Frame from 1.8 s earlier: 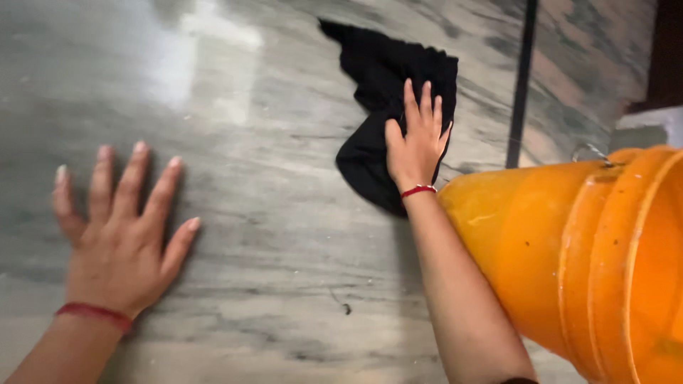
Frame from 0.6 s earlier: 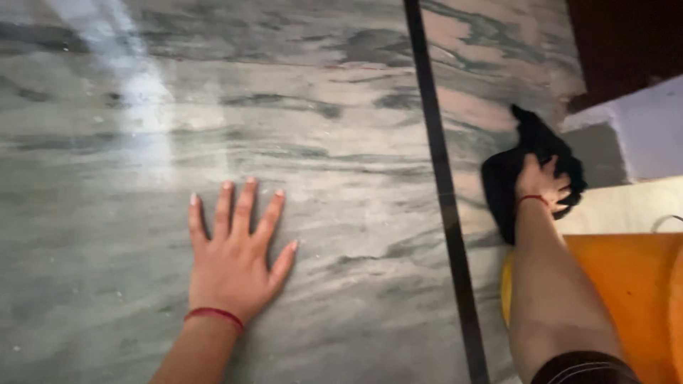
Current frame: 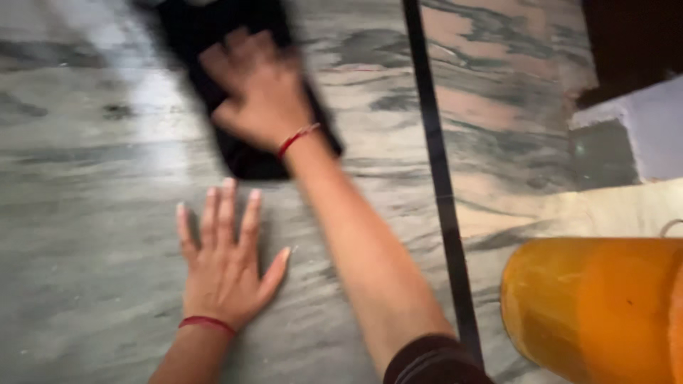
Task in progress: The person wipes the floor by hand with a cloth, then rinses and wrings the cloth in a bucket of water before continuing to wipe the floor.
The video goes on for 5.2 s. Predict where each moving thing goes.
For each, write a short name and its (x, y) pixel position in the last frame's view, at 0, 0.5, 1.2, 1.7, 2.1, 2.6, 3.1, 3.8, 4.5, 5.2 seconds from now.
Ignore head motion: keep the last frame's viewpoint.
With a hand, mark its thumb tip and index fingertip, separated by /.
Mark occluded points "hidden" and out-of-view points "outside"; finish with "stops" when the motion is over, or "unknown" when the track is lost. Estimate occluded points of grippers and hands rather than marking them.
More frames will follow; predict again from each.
black cloth: (248, 85) (507, 131) (45, 149) (183, 207) (492, 169) (419, 318) (415, 286) (433, 371) (153, 374) (317, 330)
left hand: (285, 250)/(253, 193) (291, 252)/(256, 190) (292, 251)/(281, 203) (344, 365)/(343, 312) (293, 380)/(282, 328) (267, 375)/(253, 325) outside/(197, 350) outside/(122, 374) outside outside
right hand: (221, 111)/(208, 51) (497, 125)/(524, 109) (26, 202)/outside (205, 236)/(163, 193) (476, 167)/(505, 145) (415, 346)/(415, 298) (378, 283)/(423, 244) outside/(427, 340) outside/(78, 371) (344, 360)/(299, 309)

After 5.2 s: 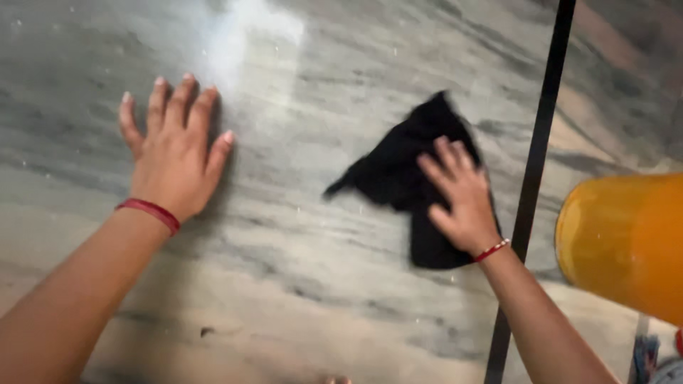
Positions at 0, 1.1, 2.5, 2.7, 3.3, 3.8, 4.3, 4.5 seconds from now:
black cloth: (425, 181) (97, 184) outside outside outside outside outside (120, 107)
left hand: (226, 136)/(209, 92) outside outside outside outside outside outside outside
right hand: (431, 213)/(422, 158) (134, 219)/(73, 187) outside outside outside outside outside (61, 84)/(99, 48)

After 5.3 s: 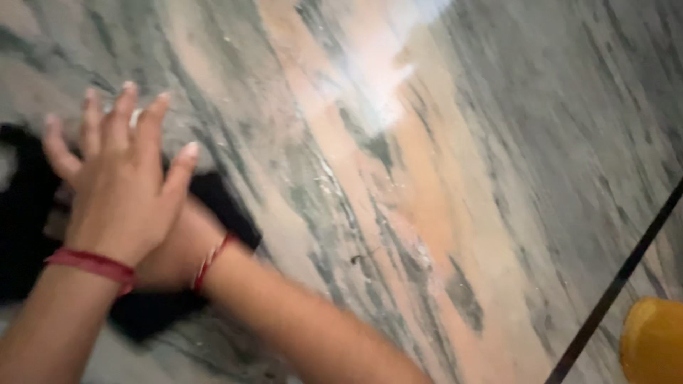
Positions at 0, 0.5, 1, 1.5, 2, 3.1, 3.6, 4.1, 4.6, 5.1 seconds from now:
black cloth: (117, 235) (479, 170) (338, 184) (245, 327) (477, 242) (468, 240) (321, 316) (440, 261) (393, 341) (418, 221)
left hand: (195, 152)/(164, 98) (204, 190)/(186, 130) (238, 198)/(211, 138) (254, 217)/(244, 158) (260, 235)/(265, 182) (292, 251)/(311, 205) (317, 271)/(341, 228) (314, 278)/(337, 237) (322, 282)/(349, 241) (335, 285)/(364, 244)
right hand: (88, 262)/(54, 215) (477, 155)/(497, 142) (298, 190)/(326, 143) (239, 364)/(207, 324) (465, 229)/(494, 215) (453, 236)/(476, 214) (277, 372)/(276, 319) (433, 284)/(436, 251) outside/(371, 355) (400, 229)/(416, 192)

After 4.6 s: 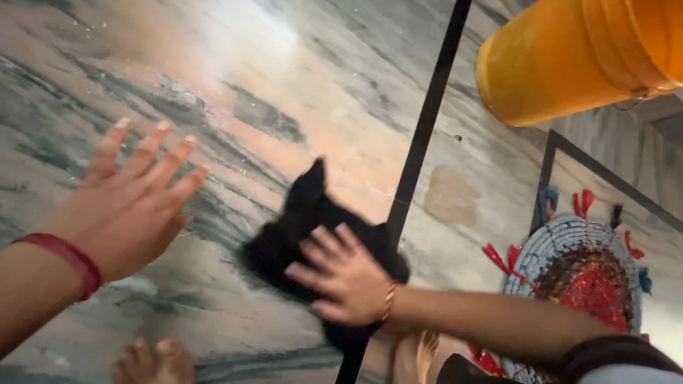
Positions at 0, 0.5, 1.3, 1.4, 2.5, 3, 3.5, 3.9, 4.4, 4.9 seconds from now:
black cloth: (320, 251) (293, 119) (171, 268) (70, 209) (409, 205) outside (607, 80) (611, 143) (564, 290) (481, 248)
orange plastic bucket: (576, 55) (576, 55) (576, 55) (576, 55) (576, 55) (576, 55) (576, 55) (645, 140) (587, 270) (587, 270)
left hand: (182, 214)/(196, 164) (190, 211)/(204, 160) (190, 184)/(188, 133) (187, 166)/(178, 115) (204, 187)/(218, 121) (195, 210)/(246, 147) (450, 190)/(493, 147) (462, 202)/(497, 163) (557, 261)/(594, 218) (535, 283)/(538, 247)
right hand: (316, 307)/(290, 269) (276, 136)/(270, 89) (124, 317)/(93, 263) (71, 272)/(27, 218) (407, 196)/(419, 168) outside (575, 105)/(607, 70) (580, 178)/(602, 131) (556, 273)/(540, 263) (464, 209)/(453, 191)

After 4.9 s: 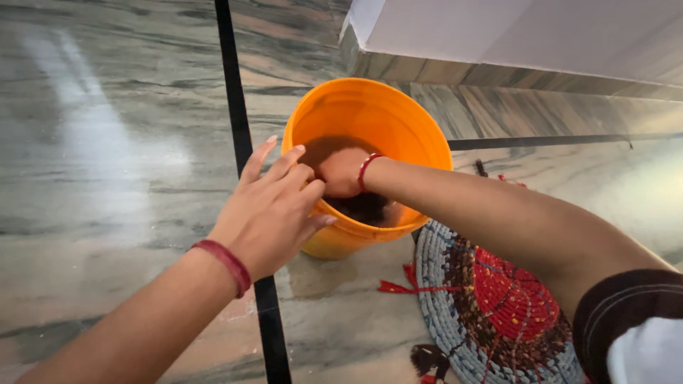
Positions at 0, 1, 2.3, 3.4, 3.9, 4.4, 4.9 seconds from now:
black cloth: (361, 206) (378, 122) (379, 112) (414, 80) (333, 203) (383, 85) (378, 134)
left hand: (326, 220)/(313, 197) (344, 128)/(333, 118) (316, 172)/(314, 156) (354, 187)/(344, 173) (329, 187)/(341, 167) (335, 64)/(347, 19) (387, 177)/(353, 99)
right hand: (326, 190)/(315, 183) (389, 37)/(384, 40) outside/(426, 8) outside (368, 212)/(338, 141) (381, 158)/(375, 112) (390, 141)/(369, 55)

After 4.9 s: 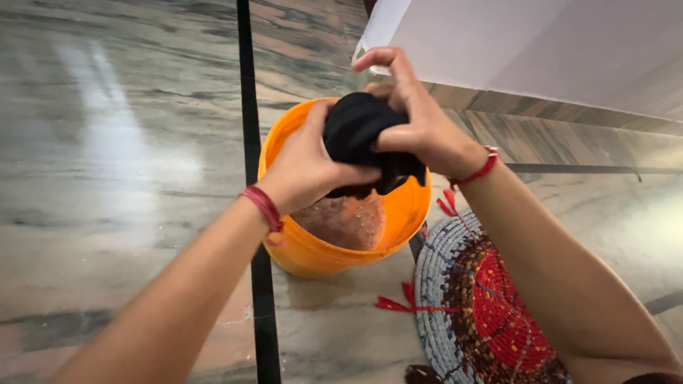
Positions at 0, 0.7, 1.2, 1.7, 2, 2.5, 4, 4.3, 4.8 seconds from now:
black cloth: (365, 139) (350, 141) (358, 138) (358, 146) (361, 159) (360, 146) (356, 171) (298, 110) (308, 111)
left hand: (373, 179)/(345, 108) (346, 117)/(324, 108) (327, 90)/(332, 80) (369, 103)/(364, 96) (363, 117)/(355, 104) (391, 107)/(369, 84) (369, 104)/(365, 98) (345, 86)/(344, 83) (287, 58)/(271, 64)
right hand: (376, 145)/(358, 67) (344, 182)/(342, 132) (374, 179)/(341, 158) (358, 183)/(342, 187) (331, 194)/(328, 169) (361, 184)/(343, 159) (329, 152)/(331, 135) (317, 151)/(317, 125) (325, 139)/(322, 89)

